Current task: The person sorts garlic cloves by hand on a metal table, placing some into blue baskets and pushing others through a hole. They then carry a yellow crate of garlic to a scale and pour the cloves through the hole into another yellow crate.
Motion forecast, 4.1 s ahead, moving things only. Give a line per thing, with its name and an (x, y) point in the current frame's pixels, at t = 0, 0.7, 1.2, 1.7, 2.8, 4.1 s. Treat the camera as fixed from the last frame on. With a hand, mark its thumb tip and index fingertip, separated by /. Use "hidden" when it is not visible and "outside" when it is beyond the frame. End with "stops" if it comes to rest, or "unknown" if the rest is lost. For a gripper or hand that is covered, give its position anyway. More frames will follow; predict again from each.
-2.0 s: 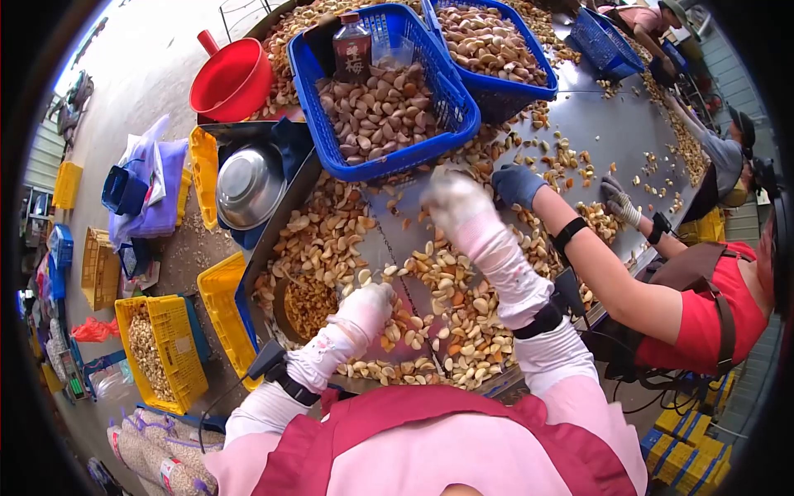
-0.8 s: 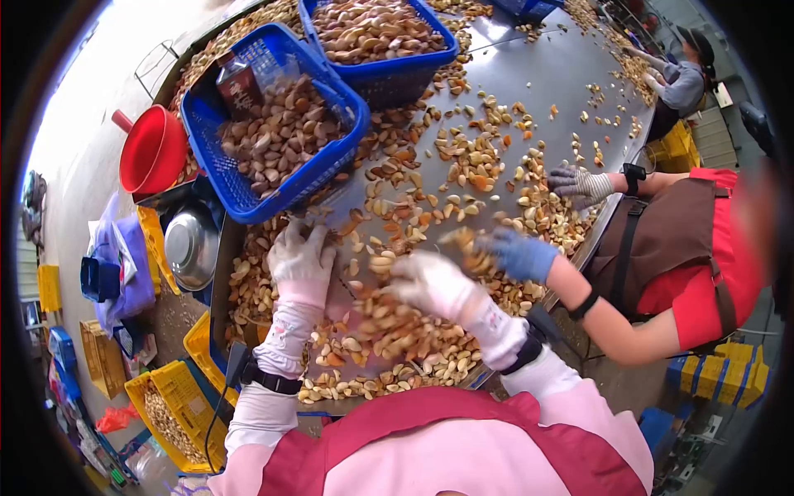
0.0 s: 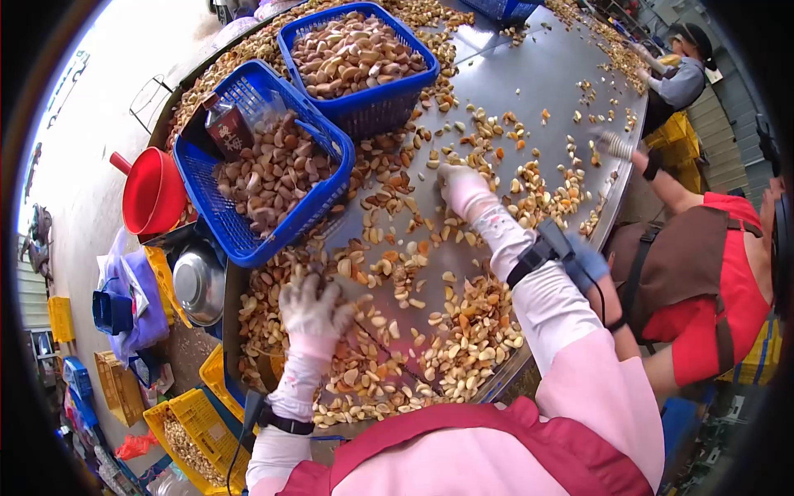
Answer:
pile of garlic cloves: (385, 341) (403, 345) (384, 367) (347, 380) (309, 372) (351, 384)
left hand: (359, 308)/(341, 290) (390, 321)/(392, 290) (374, 393)/(382, 389) (301, 359)/(297, 349) (284, 364)/(298, 363) (328, 376)/(321, 365)
right hand: (446, 186)/(440, 176) (433, 376)/(427, 328) (432, 404)/(416, 367) (392, 341)/(390, 335) (327, 411)/(297, 381) (378, 426)/(363, 373)

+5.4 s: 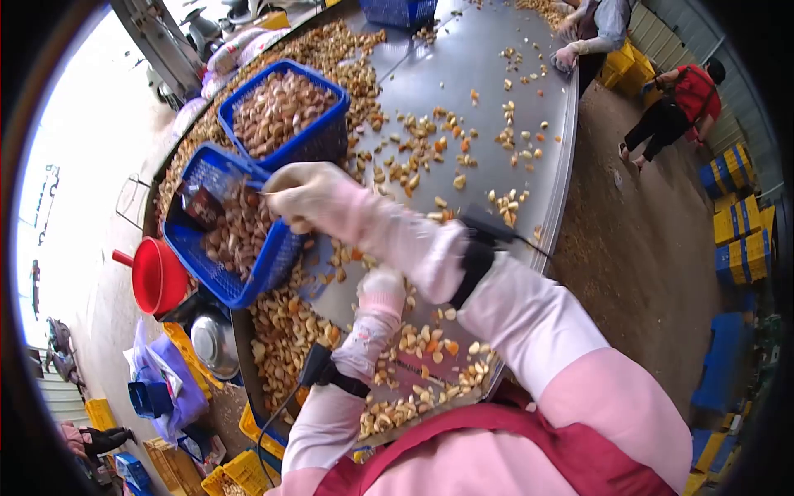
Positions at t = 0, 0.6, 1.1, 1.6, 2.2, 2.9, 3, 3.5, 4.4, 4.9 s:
pile of garlic cloves: (304, 341) (304, 341) (304, 341) (304, 341) (304, 341) (331, 361) (335, 363) (355, 377) (285, 347) (298, 371)
left hand: (398, 278)/(394, 272) (261, 232)/(258, 223) (367, 221)/(344, 199) (361, 183)/(343, 167) (430, 257)/(420, 238) (344, 183)/(321, 172) (354, 176)/(342, 171) (351, 346)/(341, 334) (375, 370)/(364, 360) (378, 398)/(369, 384)
right hand: (276, 205)/(273, 201) (416, 144)/(416, 131) (440, 160)/(441, 138) (369, 154)/(363, 152) (300, 83)/(289, 81) (360, 209)/(350, 193) (382, 195)/(375, 178) (356, 339)/(344, 318) (427, 246)/(427, 222) (384, 403)/(371, 368)

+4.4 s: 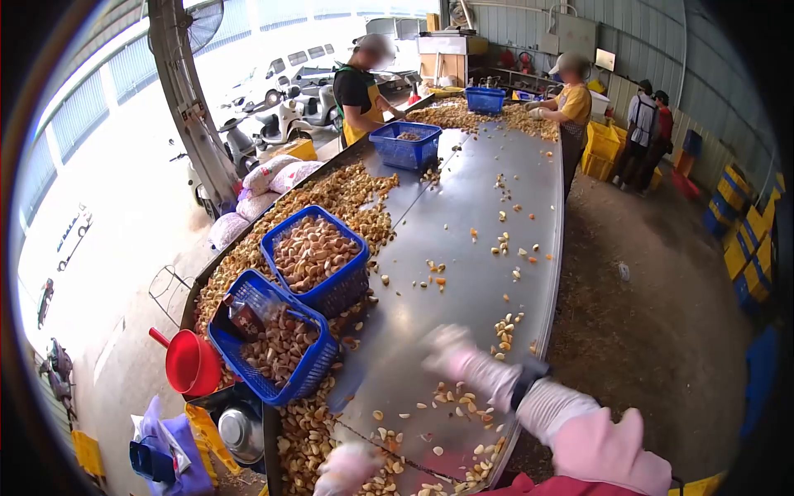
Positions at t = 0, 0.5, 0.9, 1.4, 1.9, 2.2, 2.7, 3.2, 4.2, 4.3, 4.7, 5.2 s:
pile of garlic cloves: (310, 440) (319, 462) (314, 467) (315, 468) (308, 449) (299, 445) (307, 482) outside (358, 485) stops
left hand: (388, 464)/(379, 458) (390, 490)/(382, 480) (471, 473)/(475, 455) outside outside outside outside outside outside outside outside outside
right hand: (431, 367)/(431, 348) (395, 493)/(385, 465) (485, 400)/(495, 366) outside (347, 472)/(335, 437) (307, 440)/(298, 416) (292, 470)/(279, 452) (304, 487)/(289, 475) outside/(339, 481) outside/(341, 479) outside/(351, 482) outside

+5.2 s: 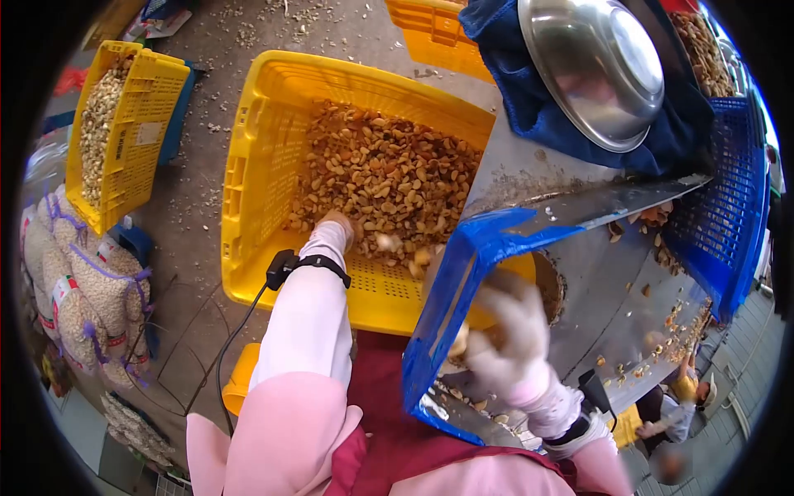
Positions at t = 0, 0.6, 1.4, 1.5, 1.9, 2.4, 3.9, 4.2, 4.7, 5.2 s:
pile of garlic cloves: (385, 184) (378, 181) (488, 291) stops
left hand: (345, 242)/(349, 235) (362, 243)/(356, 241) (463, 190)/(448, 213) (760, 350)/(743, 354) (747, 362)/(751, 358) (598, 378)/(618, 360) (301, 263)/(303, 237) (329, 286)/(329, 263) (356, 301)/(357, 280) (313, 312)/(314, 294)
right hand: (475, 338)/(477, 304) (506, 340)/(505, 325) (555, 393)/(579, 395) (579, 422)/(602, 424) (586, 444)/(597, 445) (571, 430)/(581, 427) (457, 408)/(459, 382) (585, 274)/(623, 237) (446, 405)/(434, 391) (623, 454)/(649, 428)

